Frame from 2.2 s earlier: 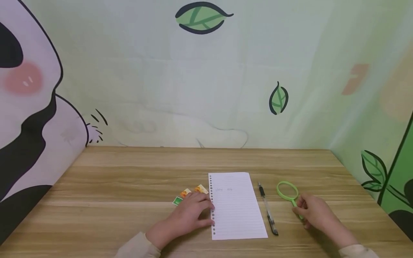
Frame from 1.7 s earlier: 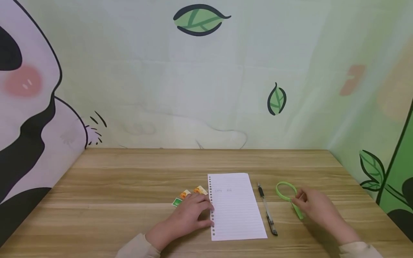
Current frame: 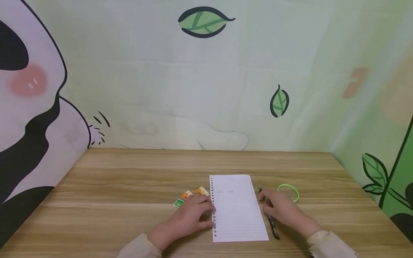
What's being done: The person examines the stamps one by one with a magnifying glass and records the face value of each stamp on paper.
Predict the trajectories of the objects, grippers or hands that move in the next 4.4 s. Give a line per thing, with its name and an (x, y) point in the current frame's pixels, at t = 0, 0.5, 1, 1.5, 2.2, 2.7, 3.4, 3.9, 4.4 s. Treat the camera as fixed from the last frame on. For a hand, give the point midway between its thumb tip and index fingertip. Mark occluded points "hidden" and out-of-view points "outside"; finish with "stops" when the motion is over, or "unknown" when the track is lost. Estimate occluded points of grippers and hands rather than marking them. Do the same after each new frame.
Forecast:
black and clear pen: (268, 213) (269, 201) (264, 194) (259, 193) (271, 192) (271, 192) (278, 194) (277, 190) (265, 187)
right hand: (255, 197) (257, 189) (256, 184) (253, 187) (251, 180) (250, 183) (248, 185) (245, 182) (236, 182)

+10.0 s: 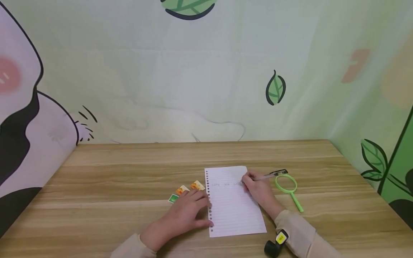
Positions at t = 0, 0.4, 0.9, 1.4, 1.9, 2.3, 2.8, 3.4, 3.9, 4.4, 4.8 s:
black and clear pen: (265, 177) (266, 177) (266, 174) (270, 175) (277, 170) (282, 175) (276, 185) (265, 189) (272, 195) (271, 200) (269, 201)
right hand: (239, 176) (238, 172) (241, 170) (243, 168) (247, 166) (250, 169) (260, 173) (264, 172) (263, 171) (257, 174) (255, 172)

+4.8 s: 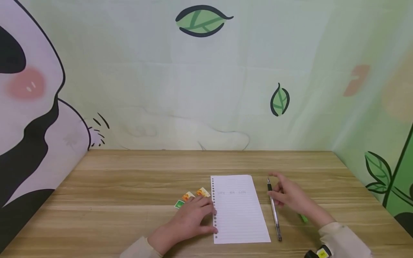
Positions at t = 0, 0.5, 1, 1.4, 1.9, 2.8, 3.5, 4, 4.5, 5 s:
green magnifying glass: (301, 216) (301, 216) (301, 216) (301, 216) (301, 216) (301, 216) (302, 204) (300, 203) (293, 193) (262, 181)
left hand: (213, 215) (214, 215) (213, 215) (213, 215) (213, 215) (198, 197) (180, 198) stops
right hand: (260, 179) (258, 187) (257, 189) (257, 189) (260, 187) (289, 197) (288, 205) (290, 206) (288, 196) (261, 184)

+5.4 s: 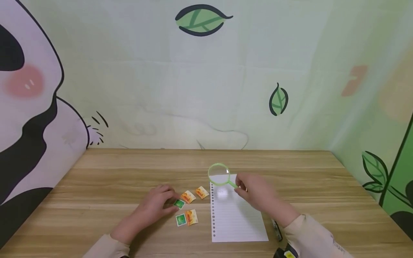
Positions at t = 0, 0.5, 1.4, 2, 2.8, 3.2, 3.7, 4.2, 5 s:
green magnifying glass: (228, 181) (208, 193) (194, 206) (192, 207) (201, 201) (217, 192) (247, 182) (276, 187) (290, 196)
left hand: (179, 198) (179, 198) (176, 197) (176, 197) (178, 199) (180, 196) (191, 193) (205, 195) (214, 204)
right hand: (232, 185) (213, 195) (202, 205) (202, 206) (208, 199) (223, 192) (247, 187) (271, 192) (284, 203)

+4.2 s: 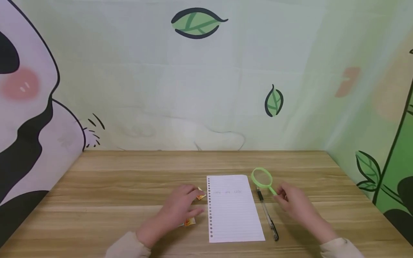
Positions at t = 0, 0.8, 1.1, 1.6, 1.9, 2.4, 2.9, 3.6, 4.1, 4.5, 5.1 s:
black and clear pen: (267, 214) (267, 214) (267, 214) (267, 214) (267, 214) (267, 214) (267, 214) (268, 213) (266, 198) (259, 189) (260, 185)
green magnifying glass: (269, 186) (283, 194) (282, 195) (281, 196) (282, 197) (282, 197) (282, 197) (282, 197) (282, 197) (282, 197) hidden
left hand: (202, 195) (211, 205) stops
right hand: (267, 192) (280, 202) (280, 203) (279, 204) (281, 199) (268, 193) (255, 195) (253, 195) (255, 185) (253, 181) (247, 180)

